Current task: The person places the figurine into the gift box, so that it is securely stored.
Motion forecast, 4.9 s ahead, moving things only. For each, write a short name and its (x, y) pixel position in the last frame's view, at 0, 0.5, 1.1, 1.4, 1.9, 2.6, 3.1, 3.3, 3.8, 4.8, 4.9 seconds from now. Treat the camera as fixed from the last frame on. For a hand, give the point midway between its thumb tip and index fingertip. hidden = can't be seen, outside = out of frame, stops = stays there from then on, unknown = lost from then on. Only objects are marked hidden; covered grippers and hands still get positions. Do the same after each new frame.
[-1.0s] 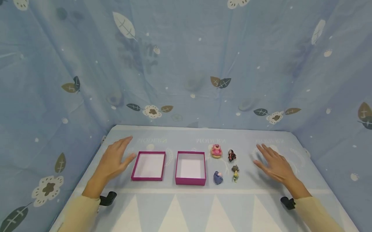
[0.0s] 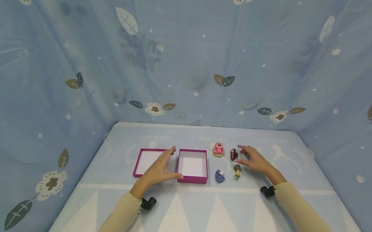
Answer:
black and red figurine: (234, 155) (234, 155) (234, 154) (234, 155) (233, 155) (231, 155) (233, 153) (232, 153) (227, 148) (202, 156) (201, 157)
right hand: (236, 154) (233, 155) (231, 155) (231, 155) (229, 156) (228, 156) (229, 155) (229, 154) (223, 150) (198, 158) (197, 158)

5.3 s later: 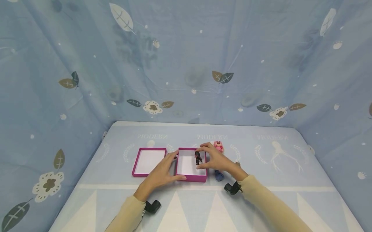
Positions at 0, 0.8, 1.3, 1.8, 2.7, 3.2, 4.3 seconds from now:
black and red figurine: (198, 158) (197, 160) (197, 160) (198, 160) (198, 161) (198, 162) (191, 164)

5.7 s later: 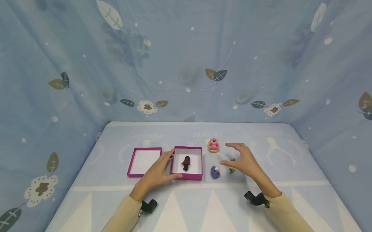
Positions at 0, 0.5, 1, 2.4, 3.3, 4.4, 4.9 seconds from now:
yellow figurine with brown hair: (232, 168) (232, 168) (232, 168) (232, 165) (235, 164) (221, 152) (213, 152)
right hand: (221, 154) (239, 163) (236, 166) (230, 165) (231, 165) (217, 153) (208, 153)

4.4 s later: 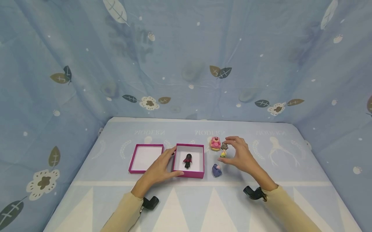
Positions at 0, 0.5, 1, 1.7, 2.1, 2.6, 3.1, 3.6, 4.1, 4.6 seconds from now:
yellow figurine with brown hair: (224, 151) (215, 150) (208, 151) (198, 156) (196, 160) (197, 163) stops
right hand: (219, 152) (210, 151) (203, 153) (193, 158) (192, 162) (193, 165) (194, 167) (193, 166) (193, 166) (193, 163)

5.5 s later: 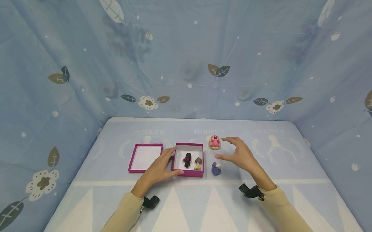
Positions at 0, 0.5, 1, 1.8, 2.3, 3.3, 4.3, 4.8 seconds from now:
pink bear figurine: (214, 142) (214, 142) (214, 142) (214, 143) (214, 143) (215, 143) (204, 142) (192, 150)
right hand: (218, 148) (226, 140) (218, 144) (214, 143) (213, 143) (214, 145) (203, 143) (191, 151)

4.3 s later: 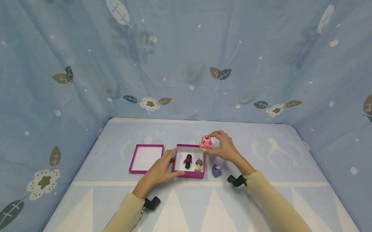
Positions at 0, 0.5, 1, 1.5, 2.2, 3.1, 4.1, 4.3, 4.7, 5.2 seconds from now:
pink bear figurine: (206, 143) (194, 151) (189, 155) (189, 155) (188, 155) (183, 158) stops
right hand: (204, 145) (192, 152) (187, 157) (187, 157) (187, 157) (181, 159) (181, 160) (180, 160) (183, 161) (185, 163)

